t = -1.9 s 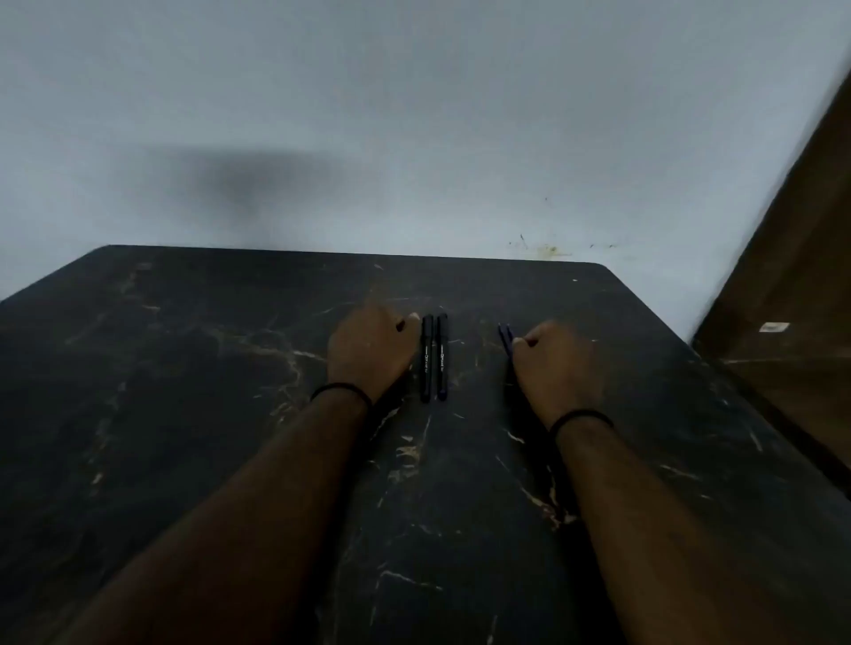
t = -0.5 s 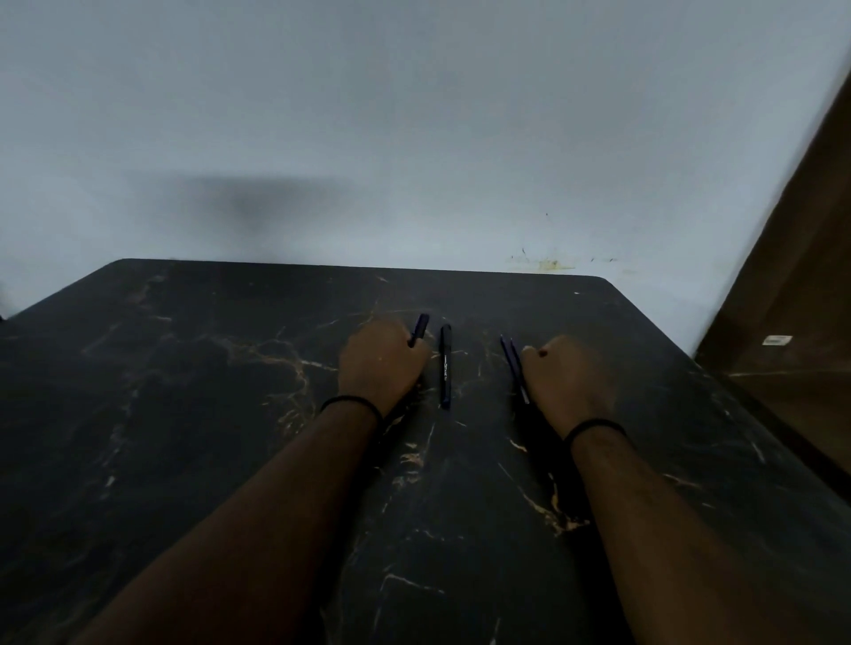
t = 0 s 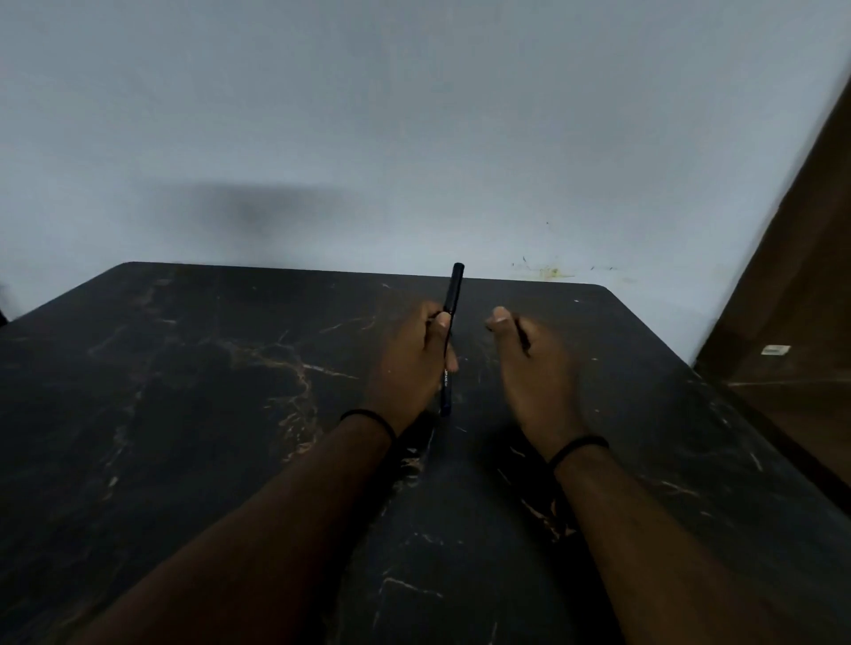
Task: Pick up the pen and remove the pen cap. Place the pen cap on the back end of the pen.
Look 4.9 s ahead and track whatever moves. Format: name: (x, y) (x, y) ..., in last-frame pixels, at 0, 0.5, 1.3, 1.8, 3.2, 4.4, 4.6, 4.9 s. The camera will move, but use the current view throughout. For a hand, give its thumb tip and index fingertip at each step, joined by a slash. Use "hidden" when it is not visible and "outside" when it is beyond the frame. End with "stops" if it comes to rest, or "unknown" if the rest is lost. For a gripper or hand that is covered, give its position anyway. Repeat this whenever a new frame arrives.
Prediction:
black pen barrel: (448, 314) (478, 342) (442, 369) (459, 376) (455, 374) (450, 364) stops
black pen cap: (456, 279) (464, 304) (408, 335) (376, 352) hidden hidden hidden hidden
black pen grip section with blue tip: hidden hidden (430, 354) (434, 355) (431, 329) stops
left hand: (441, 310)/(452, 318) (462, 324)/(464, 350) (414, 302)/(406, 359) (362, 306)/(361, 353) (431, 327)/(445, 335) (422, 323)/(431, 330) stops
right hand: (501, 310)/(499, 353) (480, 324)/(471, 340) (422, 351)/(441, 373) (434, 361)/(454, 379) (443, 349)/(432, 380) (432, 362)/(449, 349) (455, 348)/(433, 375) (429, 363)/(444, 356)

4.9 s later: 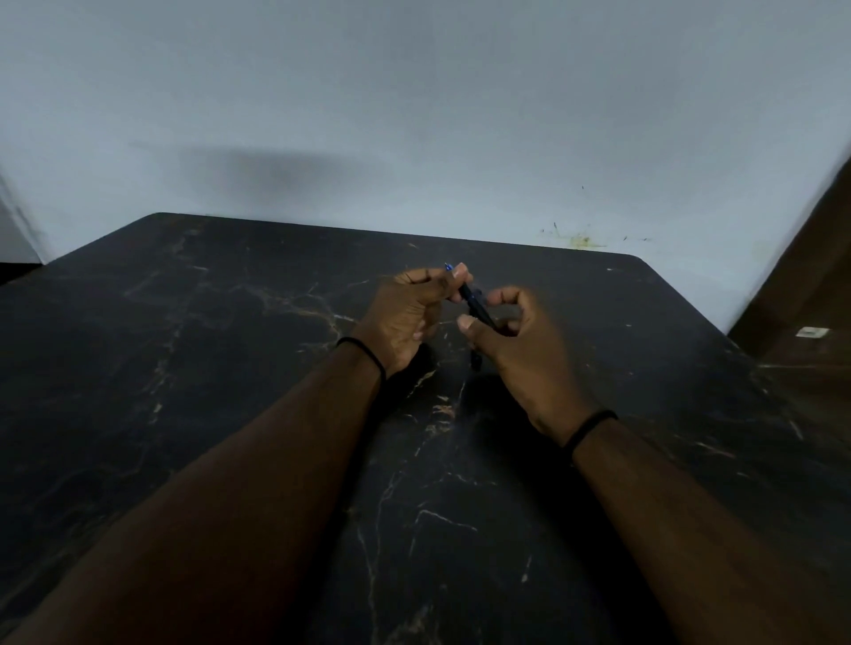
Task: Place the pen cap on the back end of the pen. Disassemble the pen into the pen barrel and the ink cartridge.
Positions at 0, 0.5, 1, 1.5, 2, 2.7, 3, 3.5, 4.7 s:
black pen barrel: (484, 318) (488, 319) (487, 320) (497, 319) (530, 323) (490, 282) (482, 278) stops
black pen grip section with blue tip: (459, 282) (461, 284) (406, 281) hidden hidden (469, 356) stops
blue ink cartridge: hidden hidden (468, 299) (483, 296) (549, 251) (582, 282) (571, 321) (573, 301) (597, 288)
left hand: (458, 274)/(466, 285) (459, 273)/(462, 287) (402, 240)/(403, 274) (432, 308)/(405, 321) (532, 316)/(521, 303) (499, 289)/(484, 300) (492, 285)/(482, 291) stops
right hand: (465, 313)/(480, 307) (463, 314)/(476, 303) (482, 312)/(483, 332) (490, 303)/(492, 325) (547, 265)/(545, 270) (589, 285)/(592, 302) (581, 323)/(582, 347) (575, 304)/(576, 319) (595, 298)/(610, 321)

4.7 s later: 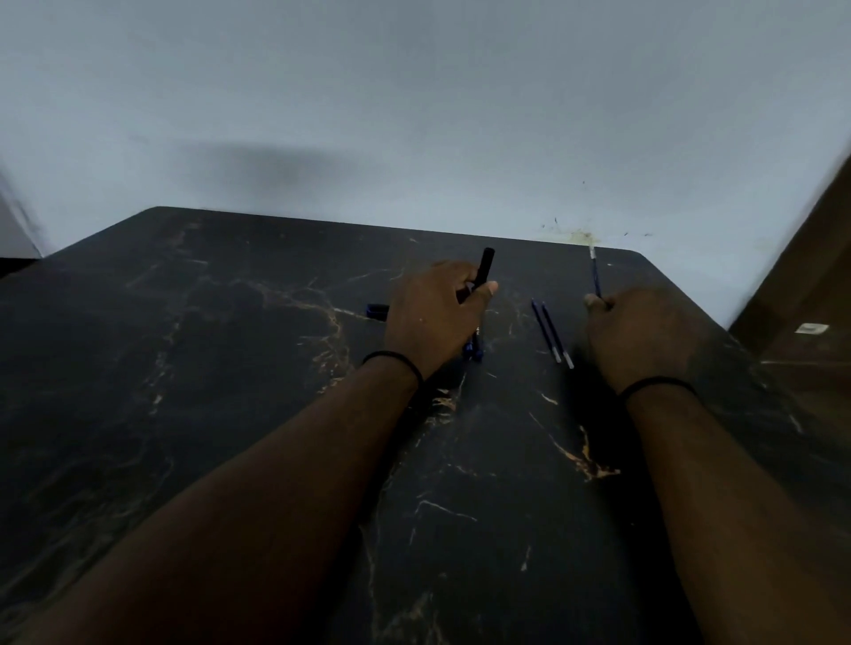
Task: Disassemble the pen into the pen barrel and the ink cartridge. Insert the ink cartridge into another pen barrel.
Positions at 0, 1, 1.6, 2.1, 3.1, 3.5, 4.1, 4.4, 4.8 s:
black pen barrel: (483, 271) (482, 271) (473, 268) (458, 259) (459, 264) (459, 264) (456, 263) (457, 263) (472, 276)
black pen grip section with blue tip: (468, 351) (468, 351) (468, 351) (468, 351) (486, 340) (501, 322) (524, 294) (537, 278) (564, 254)
blue ink cartridge: (597, 282) (560, 327) (565, 322) stops
black capped pen: (477, 330) (477, 330) (477, 330) (477, 330) (499, 316) (500, 318) (473, 329) stops
left hand: (493, 278)/(481, 284) (490, 277)/(479, 285) (483, 272)/(471, 281) (466, 265)/(458, 280) (466, 269)/(457, 276) (467, 269)/(461, 272) (465, 269)/(457, 278) (467, 269)/(458, 277) (474, 276)/(466, 280)
right hand: (595, 292)/(610, 315) (571, 326)/(564, 333) (578, 322)/(568, 333) (530, 291)/(527, 297) (491, 322)/(504, 325) (471, 323)/(498, 333) (472, 307)/(483, 326) (529, 281)/(527, 276) (547, 256)/(552, 247)

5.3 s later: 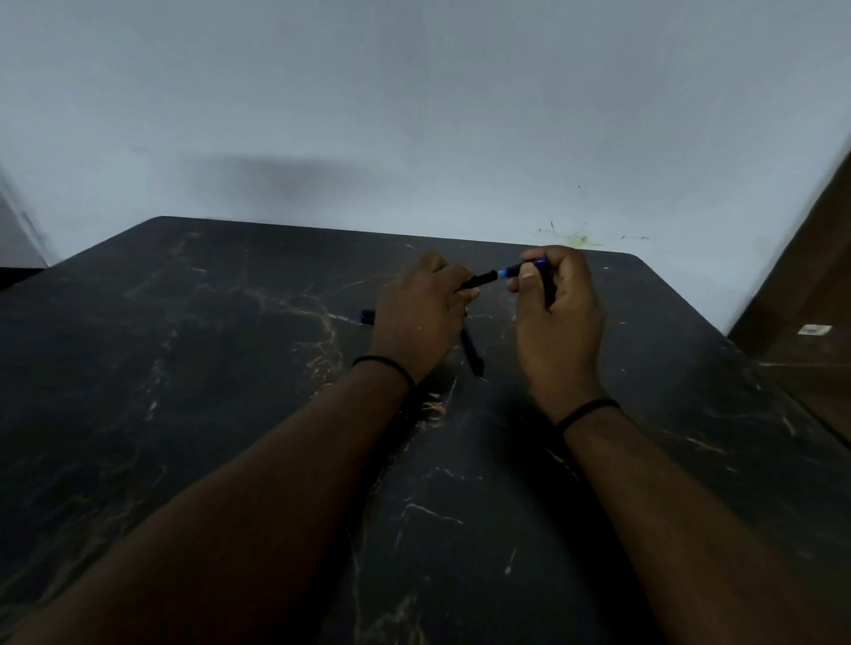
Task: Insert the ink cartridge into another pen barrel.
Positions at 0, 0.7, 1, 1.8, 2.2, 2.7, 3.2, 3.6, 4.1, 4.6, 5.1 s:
black pen barrel: (476, 282) (446, 265) (447, 267) (452, 272) (468, 279) (457, 274) (456, 277) (458, 277) (463, 279) stops
black pen grip section with blue tip: (523, 269) hidden hidden hidden hidden hidden (529, 259) (532, 260) (545, 258) (542, 269) (549, 270)
blue ink cartridge: (539, 336) (539, 336) (533, 324) (558, 247) (558, 248) (481, 262) (483, 268) (486, 270) (491, 274) stops
left hand: (470, 283)/(466, 279) (448, 270)/(443, 279) (450, 271)/(443, 278) (450, 275)/(445, 277) (462, 278)/(462, 273) (454, 275)/(452, 274) (451, 279)/(449, 273) (451, 276)/(449, 271) (454, 278)/(453, 274) stops
right hand: (530, 264)/(526, 258) (557, 316)/(553, 339) (544, 320)/(548, 338) (539, 258)/(549, 251) (538, 254)/(542, 253) (545, 267)/(538, 262) (553, 251)/(544, 256) (558, 251)/(550, 257) (571, 250)/(558, 252) (570, 256)/(556, 262) (575, 257)/(561, 261)

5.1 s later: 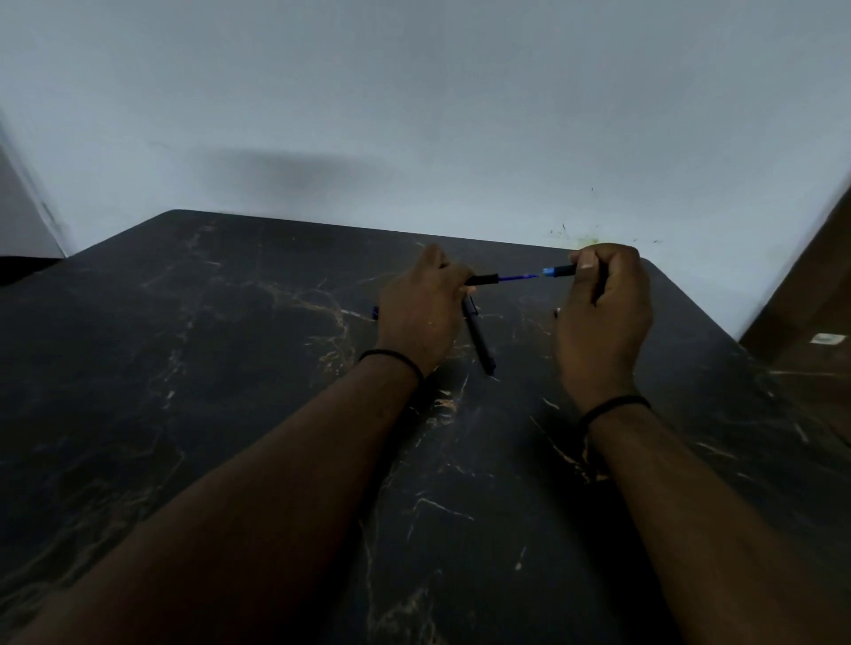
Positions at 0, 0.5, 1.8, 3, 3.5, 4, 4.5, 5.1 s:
black pen grip section with blue tip: (564, 271) (548, 278) (533, 286) stops
left hand: (466, 278)/(468, 275) (467, 281)/(469, 276) (477, 286)/(479, 280) (481, 287)/(484, 280) stops
right hand: (590, 259)/(576, 263) (572, 264)/(558, 269) (533, 271)/(533, 296) (507, 287)/(522, 273) (516, 280)/(521, 293) (522, 275)/(538, 313) (515, 277)/(532, 286) (515, 283)/(520, 286)

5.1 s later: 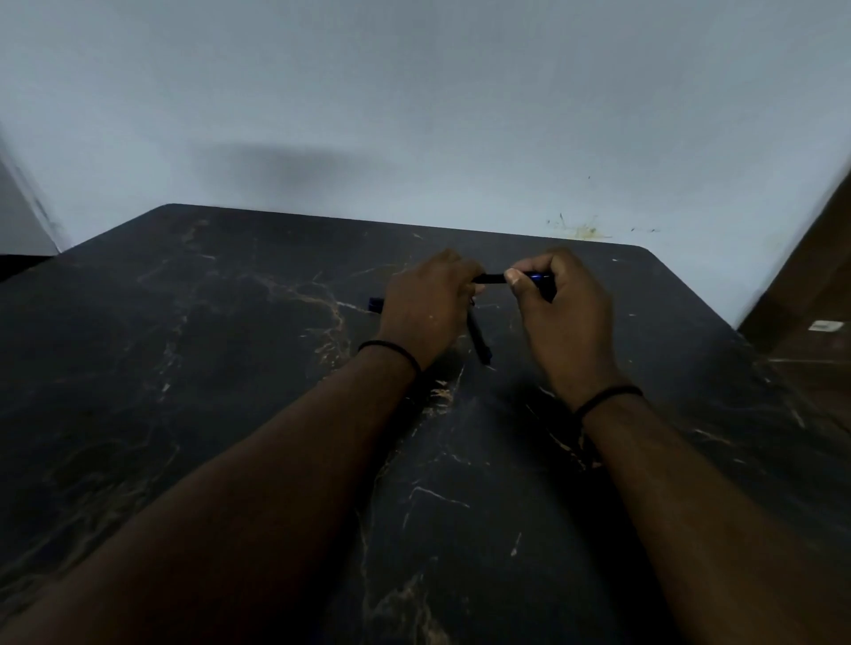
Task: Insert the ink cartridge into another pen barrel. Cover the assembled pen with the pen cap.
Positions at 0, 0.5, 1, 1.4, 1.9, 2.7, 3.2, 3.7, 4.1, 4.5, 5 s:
black pen barrel: (485, 279) (502, 275) (510, 283) (505, 296) (504, 294) (537, 289) (522, 310) (519, 305) (521, 307) (516, 309) (504, 307)
black pen cap: (378, 306) (378, 306) (378, 306) (378, 306) (378, 306) (403, 303) (417, 301) (439, 285) (447, 285) stops
black pen grip section with blue tip: (532, 278) (543, 249) (478, 258) (461, 261) (463, 262) (520, 255) (507, 283) (481, 292) (484, 295) hidden hidden
left hand: (476, 275)/(479, 275) (498, 276)/(493, 282) (482, 239)/(472, 290) (481, 236)/(452, 291) (472, 252)/(459, 288) (408, 289)/(382, 292) (429, 300)/(405, 300) (441, 292)/(442, 284) (446, 293)/(452, 284) (459, 295)/(465, 289) (435, 246)/(442, 283)
right hand: (511, 271)/(516, 274) (515, 260)/(513, 256) (494, 282)/(500, 293) (479, 299)/(485, 285) (488, 291)/(487, 309) (525, 275)/(526, 296) (504, 303)/(517, 325) (505, 302)/(508, 300) (508, 302)/(510, 299) (501, 301)/(493, 299) (497, 294)/(488, 318)

